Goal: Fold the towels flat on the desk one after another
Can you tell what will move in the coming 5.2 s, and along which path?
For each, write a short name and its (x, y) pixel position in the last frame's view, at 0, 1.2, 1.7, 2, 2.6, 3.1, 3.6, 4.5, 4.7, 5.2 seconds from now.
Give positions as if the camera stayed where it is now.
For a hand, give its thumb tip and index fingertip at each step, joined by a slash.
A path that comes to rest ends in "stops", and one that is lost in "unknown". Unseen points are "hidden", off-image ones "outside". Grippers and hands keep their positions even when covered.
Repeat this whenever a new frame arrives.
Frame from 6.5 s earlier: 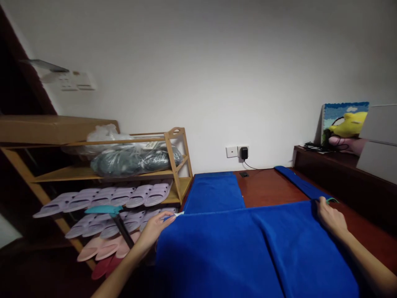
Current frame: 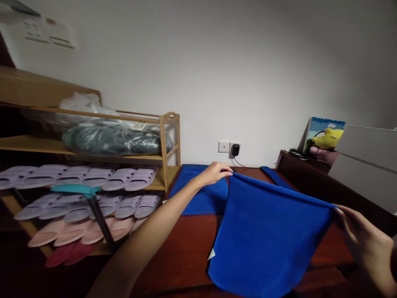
plain blue towel: (267, 236) (253, 248) (223, 243) (221, 242) (217, 228) (215, 226) (213, 227) (214, 228) (213, 227) (215, 230)
left hand: (232, 174)/(234, 175) (171, 171)/(174, 185) (181, 189)/(178, 198) (186, 185)/(181, 193) (181, 187)/(181, 194) (192, 181)/(193, 177) (209, 192)/(209, 184) (200, 244)/(206, 219) (191, 260)/(202, 231) (182, 235)/(190, 214)
right hand: (339, 215)/(339, 206) (332, 203)/(327, 199) (269, 197)/(268, 200) (259, 190)/(260, 196) (247, 191)/(248, 197) (236, 182)/(236, 182) (218, 192)/(221, 184) (227, 245)/(224, 221) (231, 264)/(226, 235) (248, 238)/(241, 217)

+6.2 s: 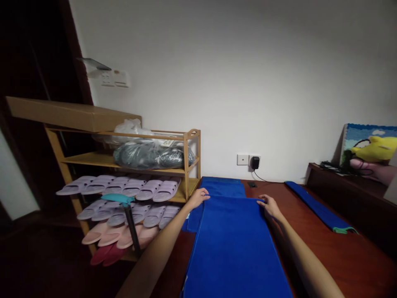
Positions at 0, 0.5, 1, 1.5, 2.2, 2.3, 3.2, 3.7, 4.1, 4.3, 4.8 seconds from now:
plain blue towel: (234, 246) (234, 249) (230, 265) (225, 255) (221, 214) (222, 212) (221, 210) (221, 209) (223, 209) (222, 208) (223, 206)
left hand: (211, 197)/(209, 197) (204, 187)/(201, 189) (187, 217)/(185, 216) (187, 200)/(185, 198) (190, 167)/(187, 169) (191, 163)/(188, 165) (201, 178)/(199, 176) (206, 180)/(205, 174) (214, 195)/(212, 190) (215, 195)/(214, 190) (224, 216)/(223, 205)
right hand: (258, 201)/(258, 201) (265, 198)/(265, 200) (276, 223)/(273, 227) (274, 206)/(270, 205) (264, 176)/(262, 177) (263, 172)/(262, 173) (248, 179)/(249, 181) (240, 184)/(244, 178) (234, 195)/(237, 189) (231, 195)/(235, 190) (229, 217)/(232, 205)

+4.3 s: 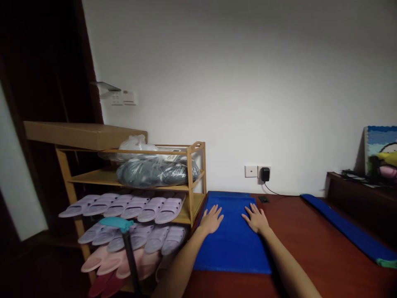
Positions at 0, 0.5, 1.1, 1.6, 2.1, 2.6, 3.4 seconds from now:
blue towel with green trim: (341, 227) (341, 227) (341, 227) (346, 222) (347, 236) outside outside
left hand: (223, 214)/(222, 207) (235, 242)/(232, 226) (235, 240)/(232, 225) (234, 239)/(231, 223) (232, 239)/(234, 230) outside outside
right hand: (242, 213)/(245, 206) (241, 243)/(243, 226) (261, 232)/(260, 221) (363, 249)/(366, 241) (361, 269)/(369, 269) outside outside

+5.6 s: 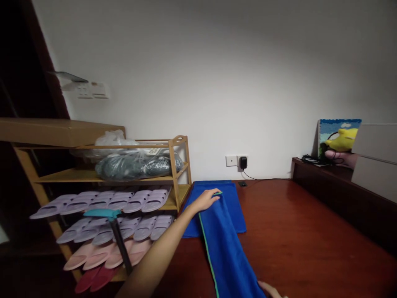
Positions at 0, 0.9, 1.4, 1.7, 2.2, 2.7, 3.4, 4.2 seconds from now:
blue towel with green trim: (226, 248) (233, 245) (239, 254) (263, 257) (256, 254) (256, 252) (244, 262) (235, 252)
left hand: (219, 197)/(222, 194) (217, 205)/(215, 206) (216, 216)/(217, 221) (231, 226)/(232, 225) (226, 231)/(225, 231) (230, 234)/(224, 239) unknown

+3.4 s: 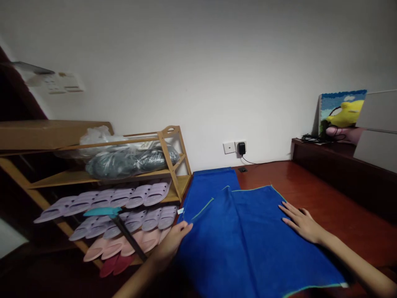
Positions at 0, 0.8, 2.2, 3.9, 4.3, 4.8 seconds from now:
blue towel with green trim: (248, 240) (239, 232) (243, 218) (251, 233) (253, 236) (249, 235)
right hand: (284, 220)/(278, 206) (273, 188)/(276, 189) (292, 181)/(293, 184) (339, 255)/(328, 233) (339, 255)/(328, 232) unknown

